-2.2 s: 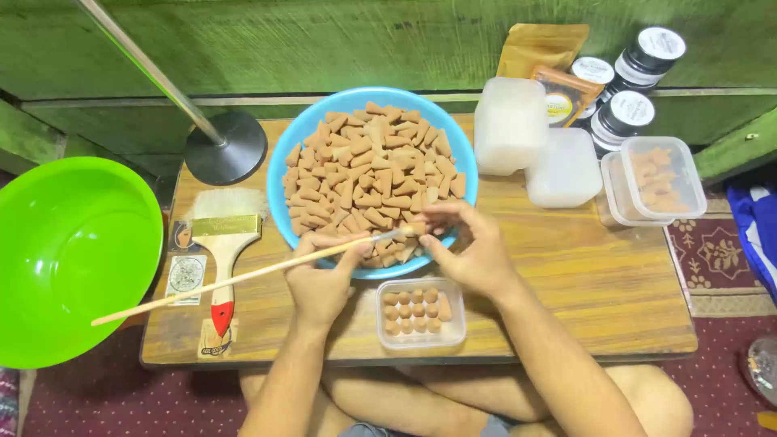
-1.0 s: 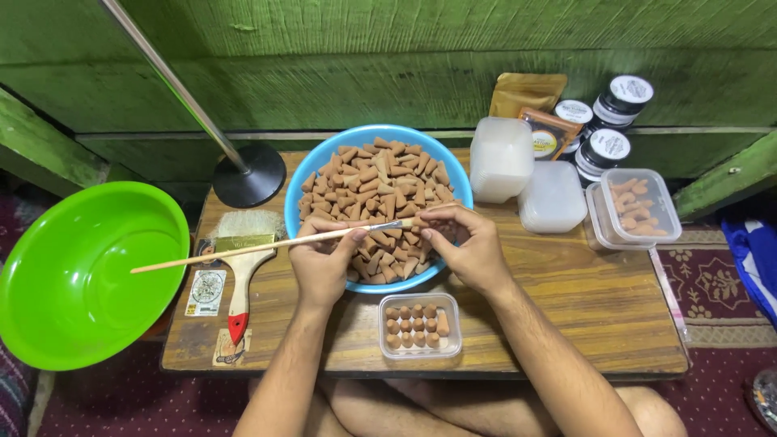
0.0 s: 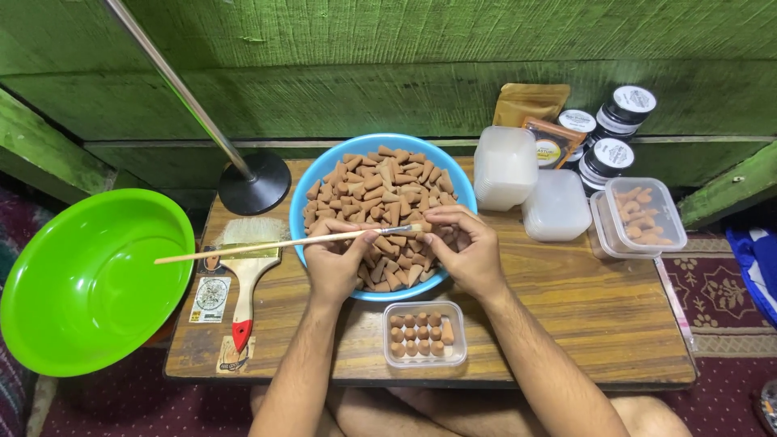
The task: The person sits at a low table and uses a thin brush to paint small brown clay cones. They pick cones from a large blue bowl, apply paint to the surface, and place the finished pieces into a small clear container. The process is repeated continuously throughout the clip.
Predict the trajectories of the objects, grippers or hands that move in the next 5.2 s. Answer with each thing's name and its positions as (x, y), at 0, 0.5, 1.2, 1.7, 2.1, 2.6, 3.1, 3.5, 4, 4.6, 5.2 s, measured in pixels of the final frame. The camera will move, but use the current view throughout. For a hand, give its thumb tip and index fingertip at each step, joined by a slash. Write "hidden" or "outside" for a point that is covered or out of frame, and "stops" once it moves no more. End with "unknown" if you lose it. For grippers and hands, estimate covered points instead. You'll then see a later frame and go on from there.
right hand: (422, 236)/(425, 218) (424, 234)/(426, 218) (428, 231)/(432, 221) (420, 241)/(422, 220) (421, 237)/(435, 206) (423, 235)/(426, 208) (426, 232)/(437, 196) (429, 230)/(453, 195) (426, 233)/(450, 198) (423, 232)/(453, 195) (432, 228)/(438, 214)

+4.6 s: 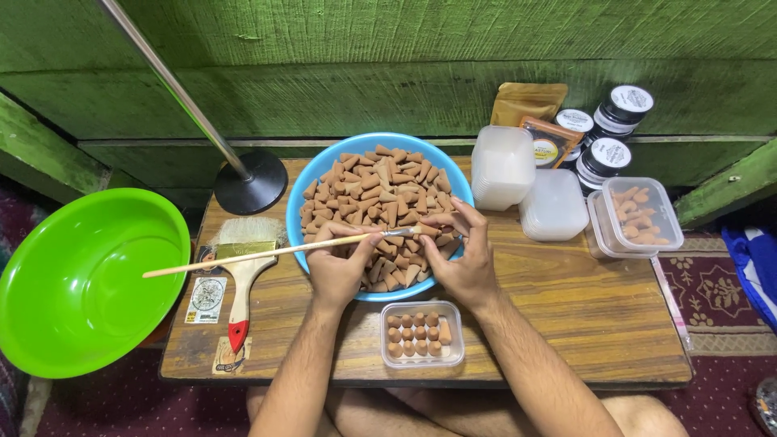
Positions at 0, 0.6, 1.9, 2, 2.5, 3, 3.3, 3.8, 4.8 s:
thin long wooden paintbrush: (282, 251) (281, 250) (260, 342) (262, 345) stops
small brown clay cone: (429, 231) (432, 222) (468, 295) (467, 303) hidden hidden hidden hidden hidden
left hand: (380, 231)/(360, 233) (373, 229)/(354, 231) (352, 300)/(331, 306) (357, 303)/(336, 307) stops
right hand: (423, 234)/(453, 197) (433, 231)/(439, 216) (465, 304)/(460, 282) (473, 305)/(461, 287) (449, 338)/(451, 300) (447, 330)/(452, 291) (448, 336)/(448, 294) (445, 320)/(445, 297) (448, 316)/(448, 308)

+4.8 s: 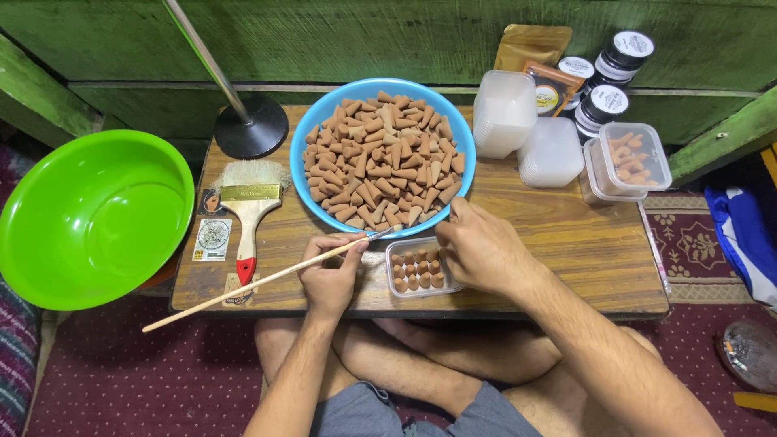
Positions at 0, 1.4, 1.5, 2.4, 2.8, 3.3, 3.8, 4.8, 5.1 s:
thin long wooden paintbrush: (272, 277) (273, 276) (274, 276) (274, 277) (274, 277) (274, 276) (274, 276) (228, 251) (226, 249)
small brown clay cone: hidden (464, 225) (463, 235) hidden hidden hidden hidden (442, 265) (442, 265)
left hand: (366, 240)/(345, 245) (368, 240)/(346, 245) (368, 240)/(346, 245) (368, 240)/(347, 244) (367, 241)/(347, 245) (367, 241)/(347, 245) (369, 239)/(348, 244) (307, 180)/(290, 193) (304, 179)/(288, 192)
right hand: (450, 252)/(450, 245) (470, 242)/(455, 217) (469, 247)/(458, 229) (450, 260)/(458, 267) (449, 261)/(455, 263) (451, 263)/(455, 260) (459, 255)/(467, 248) (375, 193)/(379, 190) (383, 185)/(384, 182)

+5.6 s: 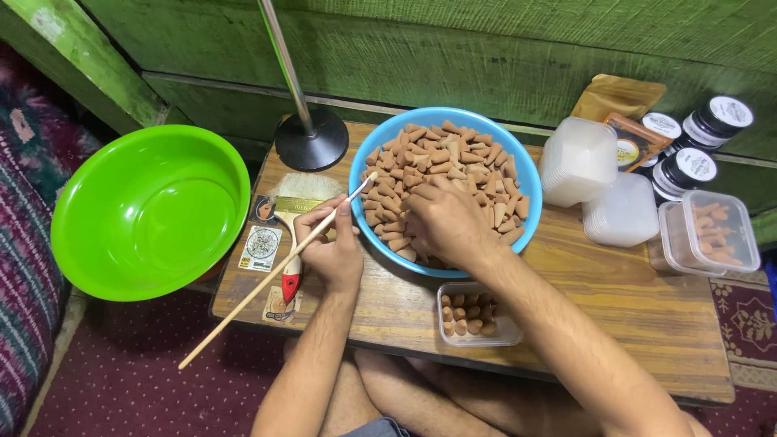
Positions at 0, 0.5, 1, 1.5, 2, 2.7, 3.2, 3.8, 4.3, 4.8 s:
thin long wooden paintbrush: (278, 269) (272, 264) (271, 264) (329, 229) (355, 201) (348, 199) (346, 202) (360, 200) stops
small brown clay cone: hidden hidden hidden (488, 192) (501, 192) (496, 201) (497, 202) (494, 206) stops
left hand: (344, 200)/(329, 210) (335, 197)/(320, 208) (332, 198)/(318, 209) (420, 198)/(399, 203) (449, 196)/(425, 196) (443, 195)/(423, 195) (439, 198)/(419, 197) (447, 206)/(427, 203) stops
right hand: (408, 218)/(413, 213) (397, 225)/(392, 209) (387, 223)/(384, 207) (492, 204)/(497, 181) (500, 203)/(509, 185) (496, 215)/(508, 186) (501, 213)/(506, 197) (496, 215)/(506, 192) (488, 219)/(507, 188) (491, 218)/(497, 196)

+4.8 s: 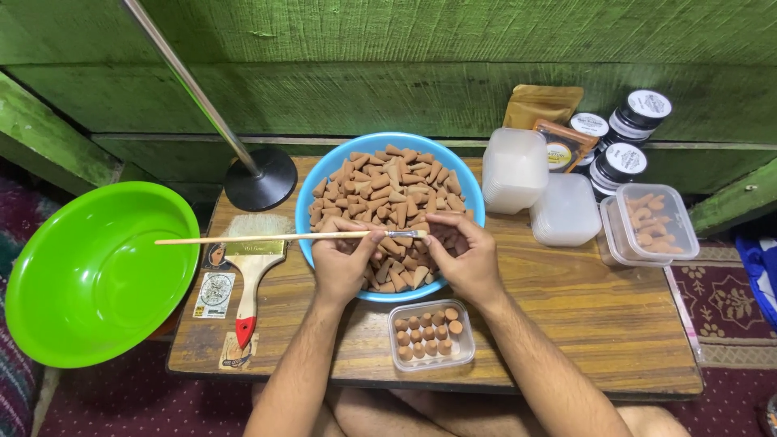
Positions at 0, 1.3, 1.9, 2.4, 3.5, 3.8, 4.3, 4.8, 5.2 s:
right hand: (425, 238)/(426, 217) (424, 238)/(424, 217) (422, 238)/(424, 218) (431, 236)/(432, 218) (426, 233)/(439, 205) (427, 233)/(445, 206) (424, 239)/(443, 208) (424, 239)/(434, 215) (420, 238)/(431, 219)

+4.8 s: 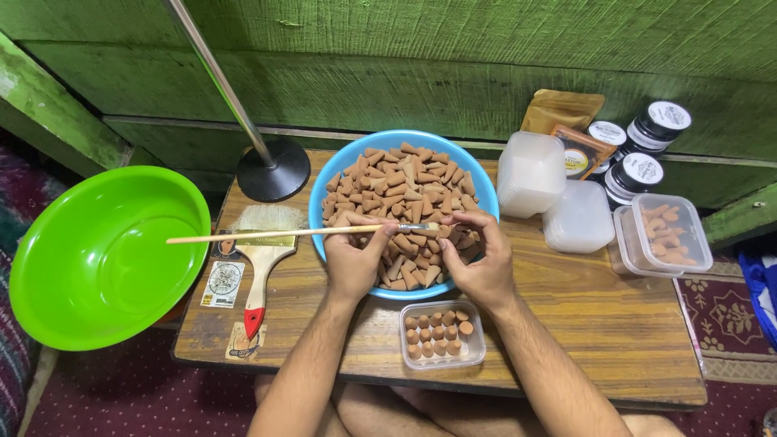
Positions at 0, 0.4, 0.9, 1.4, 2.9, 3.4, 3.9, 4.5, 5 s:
right hand: (440, 238)/(452, 214) (436, 237)/(449, 218) (437, 236)/(449, 219) (438, 231)/(441, 233) (444, 229)/(448, 221) stops

